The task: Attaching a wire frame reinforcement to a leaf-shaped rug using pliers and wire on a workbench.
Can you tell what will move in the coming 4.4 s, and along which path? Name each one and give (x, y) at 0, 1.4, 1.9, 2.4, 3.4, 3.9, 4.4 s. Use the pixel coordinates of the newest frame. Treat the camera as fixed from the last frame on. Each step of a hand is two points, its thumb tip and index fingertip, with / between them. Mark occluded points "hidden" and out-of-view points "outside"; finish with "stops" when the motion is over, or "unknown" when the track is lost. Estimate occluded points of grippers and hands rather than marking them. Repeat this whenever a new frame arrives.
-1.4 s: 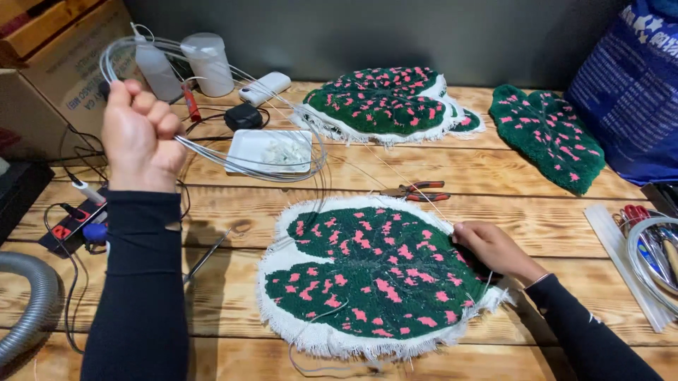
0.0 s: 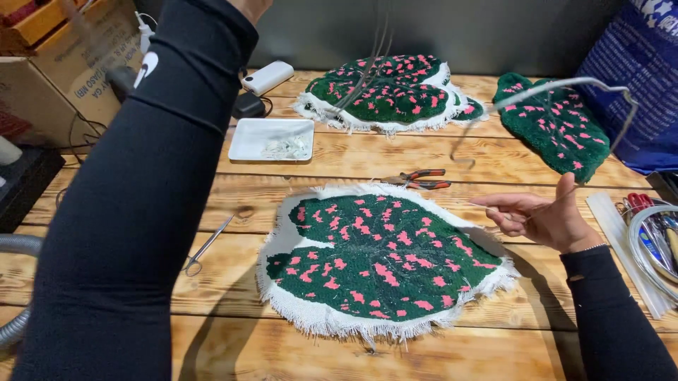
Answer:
coil of silver wire: (366, 64) (191, 275) (233, 265) (258, 257) (265, 278) (263, 282) (252, 273)
green and pink leaf rug with white fringe: (381, 259) (370, 259) (417, 253) (444, 246) stops
left hand: outside (236, 163)/(222, 161) (305, 182)/(265, 158) (309, 173)/(291, 160) (223, 151)/(231, 141) (244, 165)/(249, 157) (369, 130)/(371, 137)
right hand: (571, 175)/(478, 200) (458, 238)/(450, 218) (507, 235)/(502, 225) (535, 230)/(526, 211) (523, 233)/(513, 216) (530, 233)/(519, 217) (548, 240)/(535, 223)

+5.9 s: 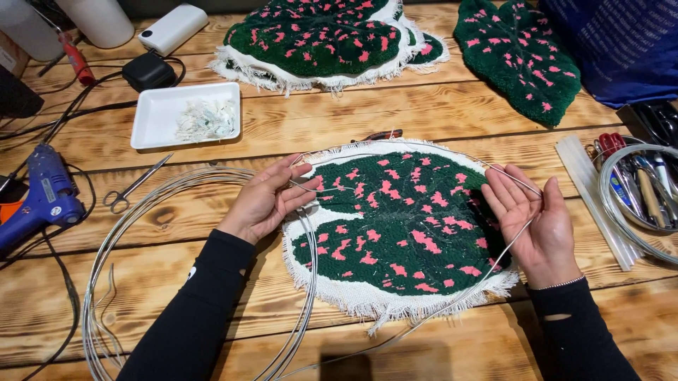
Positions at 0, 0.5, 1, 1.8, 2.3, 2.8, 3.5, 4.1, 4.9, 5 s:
left hand: (288, 168)/(300, 157) (293, 179)/(304, 163) (291, 180)/(302, 163) (313, 192)/(312, 175) (312, 186)/(311, 174) (313, 176)/(310, 170) (353, 211)/(317, 185) (338, 205)/(317, 173) stops
right hand: (556, 177)/(507, 166) (560, 180)/(516, 162) (555, 186)/(514, 167) (498, 205)/(505, 192) (495, 202)/(492, 179) (486, 210)/(480, 187) (503, 201)/(490, 182) (536, 187)/(500, 174) (590, 187)/(564, 179) (560, 206)/(551, 189)

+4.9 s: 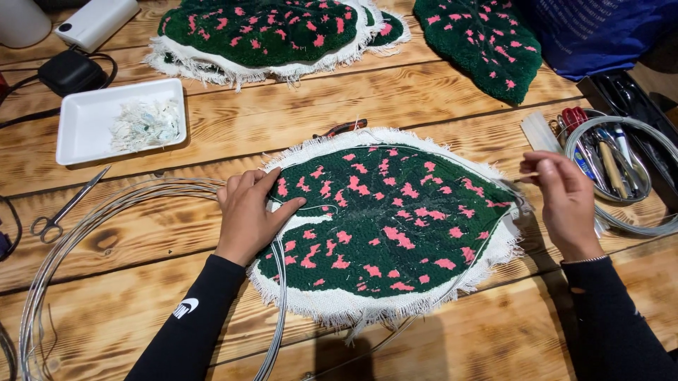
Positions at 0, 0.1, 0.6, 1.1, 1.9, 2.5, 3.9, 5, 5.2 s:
coil of silver wire: (154, 291) (154, 290) (151, 287) (152, 284) (151, 296) (155, 301) (186, 278) stops
left hand: (304, 206)/(278, 171) (304, 206)/(278, 171) (303, 206)/(278, 170) (303, 207)/(277, 171) (304, 210)/(277, 173) (305, 206)/(278, 173) (455, 286)/(472, 254) (475, 258)/(487, 227) (475, 257)/(490, 228)
right hand: (549, 165)/(525, 158) (523, 186)/(514, 170) (499, 210)/(470, 177) (495, 203)/(466, 179) (478, 239)/(471, 177) (479, 245)/(471, 176) (498, 205)/(475, 174) stops

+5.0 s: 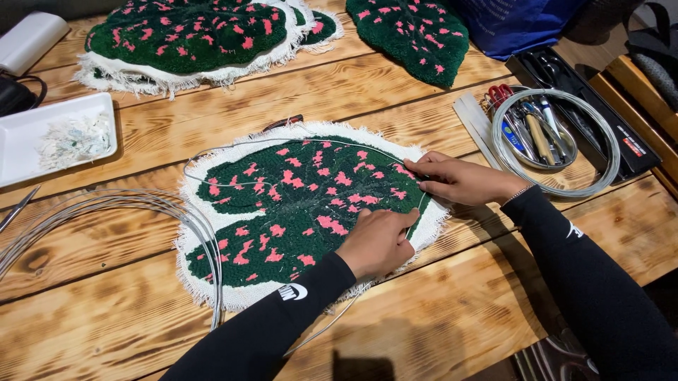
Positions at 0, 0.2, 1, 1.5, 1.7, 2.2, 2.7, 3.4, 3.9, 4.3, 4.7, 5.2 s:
coil of silver wire: (101, 296) (100, 293) (102, 290) (102, 287) (98, 285) (99, 290) (100, 288) (90, 294) (82, 301) (79, 305) (80, 296) (77, 298)
left hand: (402, 244)/(414, 212) (402, 243)/(418, 213) (381, 261)/(393, 231) (383, 259)/(396, 235) (369, 271)/(383, 241) (360, 276)/(373, 259) (360, 272)/(380, 260) (339, 285)/(357, 268) (307, 304)/(331, 272) (304, 294)/(330, 279) stops
right hand: (421, 188)/(400, 164) (421, 189)/(400, 164) (417, 214)/(403, 159) (416, 218)/(403, 159) (415, 220)/(404, 159) (414, 222)/(405, 159) (410, 238)/(409, 162) (407, 252)/(413, 160) (405, 250)/(411, 161) (401, 253)/(409, 163) (382, 269)/(398, 171) (374, 272)/(394, 173)

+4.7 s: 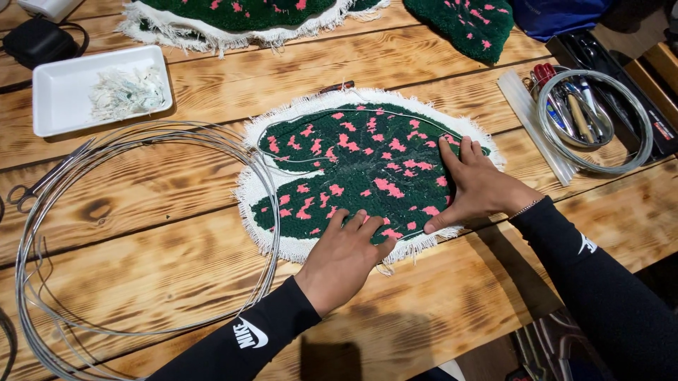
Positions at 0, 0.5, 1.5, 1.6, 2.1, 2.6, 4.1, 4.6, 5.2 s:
coil of silver wire: (146, 249) (144, 250) (148, 251) (146, 251) (131, 255) (125, 245) (155, 228) (146, 236) (125, 233)
white foam tray with yarn scraps: (102, 90) (102, 90) (102, 90) (102, 90) (102, 90) (102, 90) (106, 77) (108, 68) (295, 54)
left hand: (365, 255)/(389, 241) (368, 255)/(389, 242) (359, 268)/(367, 245) (358, 271)/(366, 247) (369, 258)/(388, 245) (379, 245)/(398, 239) (78, 85)/(61, 80) (48, 103)/(48, 99) (232, 57)/(233, 53)
right hand: (432, 236)/(448, 142) (427, 238)/(447, 144) (413, 241)/(423, 153) (413, 242)/(422, 154) (413, 243)/(419, 154) (411, 243)/(418, 155) (409, 244)/(413, 160) (407, 244)/(412, 160) (401, 246)/(409, 160)

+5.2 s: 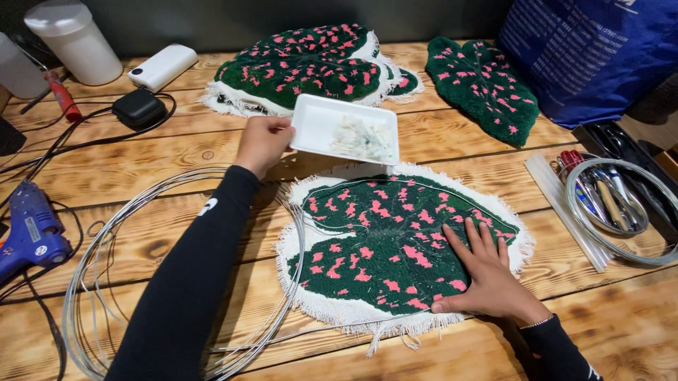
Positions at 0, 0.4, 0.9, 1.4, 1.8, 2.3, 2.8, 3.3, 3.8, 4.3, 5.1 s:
coil of silver wire: (182, 275) (186, 270) (183, 263) (183, 265) (190, 261) (188, 275) (194, 279) (192, 282) (210, 225) (235, 206) (232, 207)
white foam tray with yarn scraps: (344, 130) (393, 128) (312, 62) (315, 48) (333, 63) (333, 63) (333, 63) (333, 63) (333, 63) hidden hidden
left hand: (292, 131)/(292, 127) (344, 129)/(343, 129) (280, 71)/(279, 74) (309, 71)/(293, 58) (422, 251)/(430, 217) (414, 328)/(424, 266) (414, 322)/(421, 280) (387, 321)/(401, 307) (381, 301)/(413, 302) (366, 296)/(380, 283) (382, 307)/(408, 301)
right hand: (436, 314)/(444, 227) (432, 316)/(443, 227) (432, 313)/(442, 225) (433, 310)/(443, 223) (438, 303)/(447, 219) (438, 305)/(445, 220) (439, 300)/(445, 217) stops

